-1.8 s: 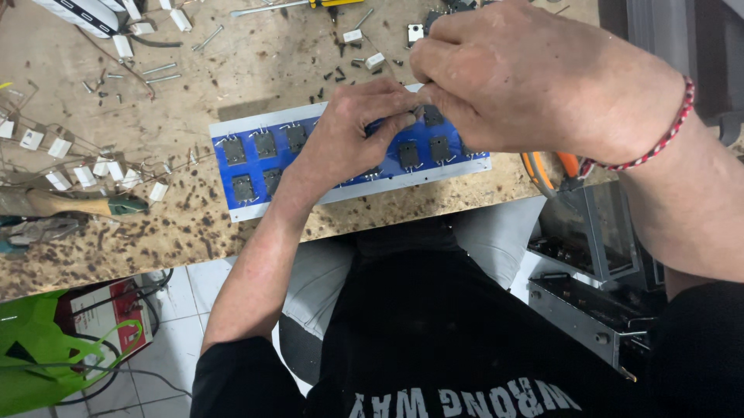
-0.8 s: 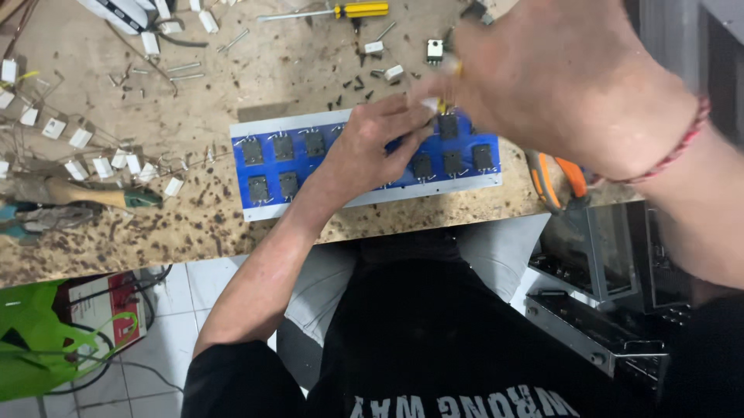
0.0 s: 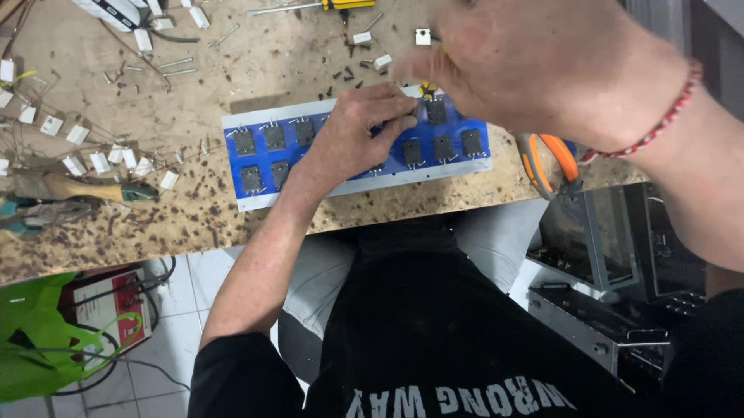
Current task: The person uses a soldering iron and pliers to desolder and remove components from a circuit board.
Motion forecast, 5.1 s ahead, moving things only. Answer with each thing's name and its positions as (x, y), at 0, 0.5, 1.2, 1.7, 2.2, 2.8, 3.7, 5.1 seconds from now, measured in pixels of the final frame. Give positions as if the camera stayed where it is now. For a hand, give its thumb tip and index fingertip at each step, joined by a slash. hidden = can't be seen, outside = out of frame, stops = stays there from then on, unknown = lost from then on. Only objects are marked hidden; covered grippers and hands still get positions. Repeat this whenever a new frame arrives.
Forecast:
yellow and black screwdriver: (429, 86) hidden hidden (401, 85) (385, 91) (381, 93) hidden hidden
left hand: (417, 116)/(422, 108) (395, 117)/(414, 84) (393, 111)/(408, 78) (357, 80)/(381, 71) (388, 119)/(387, 125) (381, 117)/(382, 125) (374, 116)/(380, 123) (362, 127)/(375, 85)
right hand: (404, 43)/(491, 58) (419, 77)/(455, 65) unknown

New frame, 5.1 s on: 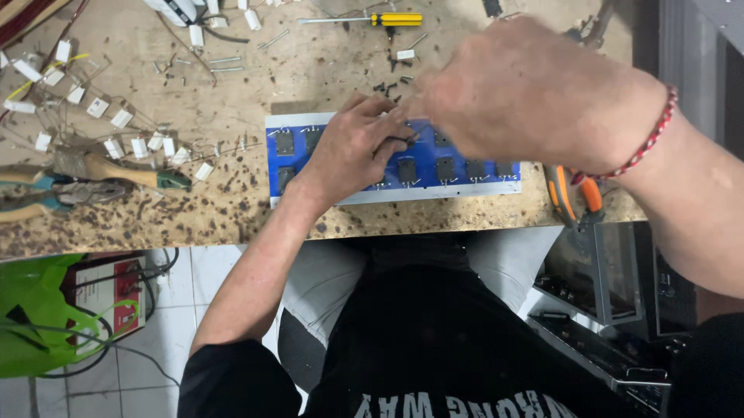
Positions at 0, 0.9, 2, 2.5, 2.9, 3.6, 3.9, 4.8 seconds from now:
yellow and black screwdriver: hidden (506, 118) (440, 119) hidden hidden (419, 136) (430, 122) (466, 75)
left hand: (398, 140)/(420, 102) (406, 130)/(428, 99) (408, 146)/(416, 160) (426, 147)/(421, 155) (431, 159)/(433, 155) (416, 162)/(424, 157) (395, 158)/(419, 118) (366, 76)/(385, 62)
right hand: (449, 94)/(476, 117) (496, 119)/(530, 122) (396, 115)/(407, 117) (368, 98)/(421, 62) (444, 134)/(390, 141) (467, 107)/(460, 133) (434, 120)/(428, 91) (492, 74)/(502, 94)

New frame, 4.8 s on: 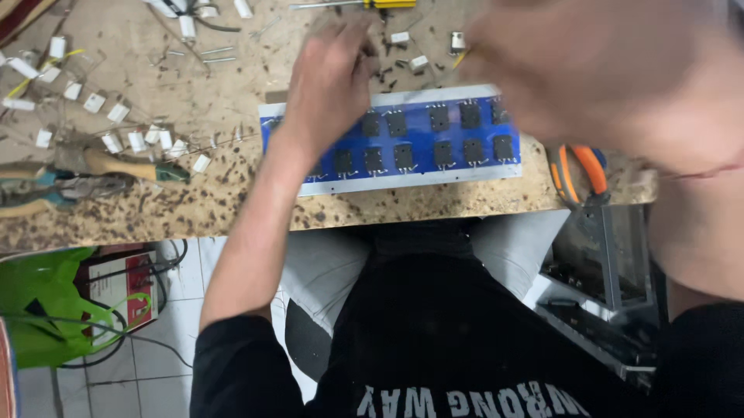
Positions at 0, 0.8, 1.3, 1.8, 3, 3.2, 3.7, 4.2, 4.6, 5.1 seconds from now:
yellow and black screwdriver: (460, 56) (413, 65) (381, 71) (365, 94) (370, 99) (311, 114) (308, 128) (469, 28) (478, 48) (458, 53)
left hand: (361, 63)/(380, 48) (381, 118)/(397, 110) (377, 117)/(389, 115) (373, 118)/(380, 119) (366, 131)/(379, 104) (364, 134)/(371, 121) (360, 141)/(365, 147) (383, 119)/(382, 115) (387, 74)/(390, 73) (360, 48)/(386, 32)
right hand: (487, 54)/(498, 75) (422, 65)/(450, 105) (334, 48)/(346, 60) (345, 44)/(417, 58) (412, 84)/(385, 103) (340, 114)/(369, 96) (308, 141)/(328, 121) (432, 36)/(470, 24) (442, 56)/(477, 43) (425, 74)/outside

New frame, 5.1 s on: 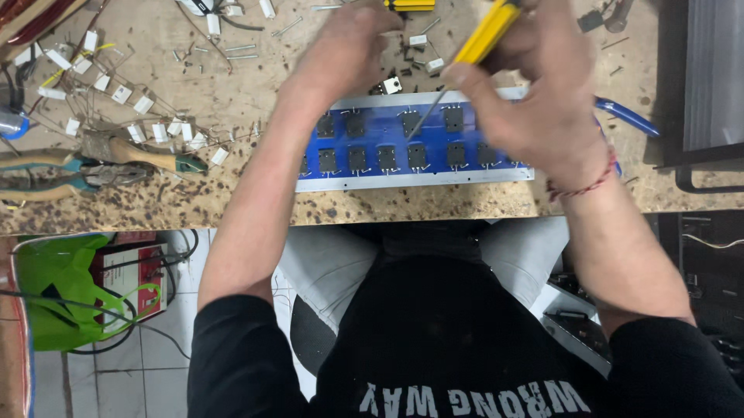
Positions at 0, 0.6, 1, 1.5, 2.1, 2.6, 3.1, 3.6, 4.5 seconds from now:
yellow and black screwdriver: (474, 49) (401, 90) (387, 102) hidden hidden (387, 123) (395, 127) (478, 50) (360, 126)
left hand: (377, 45)/(403, 30) (390, 140)/(399, 133) (387, 143)/(390, 145) (386, 147)/(403, 141) (389, 152)/(398, 139) (372, 148)/(390, 119) (381, 150)/(391, 124) (382, 137)/(401, 116) (350, 141)/(363, 137)
right hand: (441, 69)/outside (386, 104)/(396, 51) (373, 120)/(376, 72) (356, 104)/(410, 133) (412, 134)/(388, 141) (393, 123)/(403, 111) (374, 150)/(396, 116) (495, 63)/(542, 92) (399, 98)/(404, 119)

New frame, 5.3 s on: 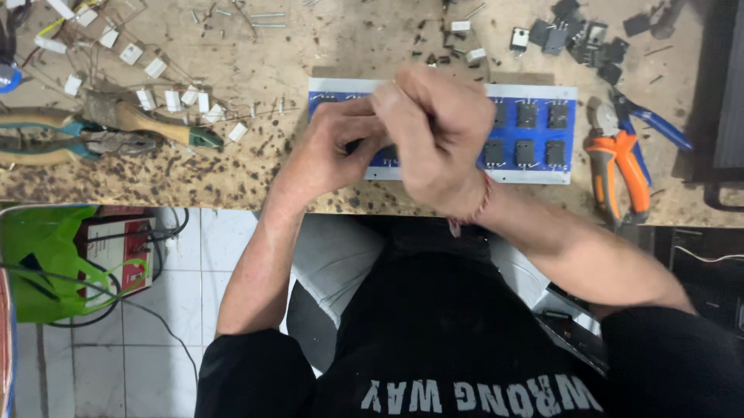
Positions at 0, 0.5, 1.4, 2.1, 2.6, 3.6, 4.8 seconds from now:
yellow and black screwdriver: (407, 111) (406, 110) (414, 110) (474, 53) (463, 41) (406, 81) (412, 88)
left hand: (387, 132)/(396, 143) (403, 133)/(407, 129) (392, 137)/(404, 126) (390, 139)/(404, 116) (402, 40)/(420, 49) (408, 101)/(409, 108) (408, 102)/(409, 103)
right hand: (373, 88)/(397, 128) (433, 65)/(448, 91) (444, 71)/(451, 101) (513, 36)/(544, 78) (469, 41)/(483, 50) (418, 46)/(448, 71) (450, 41)/(475, 88)

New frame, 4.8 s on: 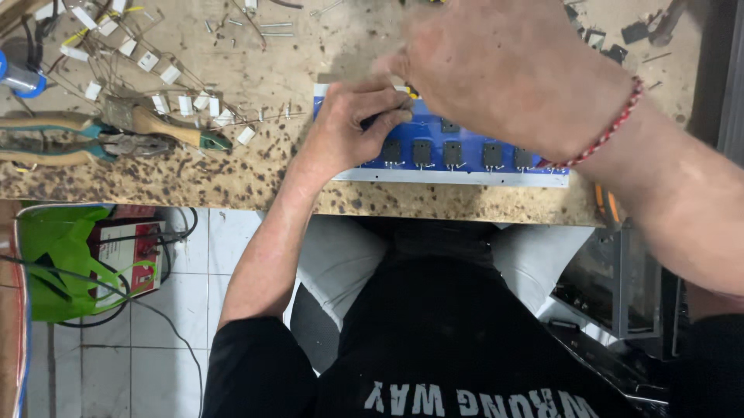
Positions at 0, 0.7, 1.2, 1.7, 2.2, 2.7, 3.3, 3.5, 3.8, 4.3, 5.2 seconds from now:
yellow and black screwdriver: (413, 91) (412, 76) (412, 65) (405, 97) outside (420, 51) (361, 48) (358, 48) (369, 56) (363, 68) (354, 85)
left hand: (409, 105)/(410, 106) (408, 109)/(412, 109) (402, 108)/(408, 109) (380, 113)/(397, 115) (412, 51)/(410, 69) (392, 108)/(405, 102) (365, 101)/(372, 103) (366, 102)/(366, 108) (363, 102)/(367, 114) (365, 104)/(361, 115) (368, 105)/(364, 104)
right hand: (450, 47)/(472, 91) (469, 76)/(420, 82) (400, 70)/(437, 58) (391, 80)/(438, 76) outside/(563, 22) (398, 61)/(400, 47) (343, 65)/(352, 48) (345, 66)/(352, 46) (319, 14)/(336, 59) (319, 41)/(377, 68) (328, 39)/(372, 51)

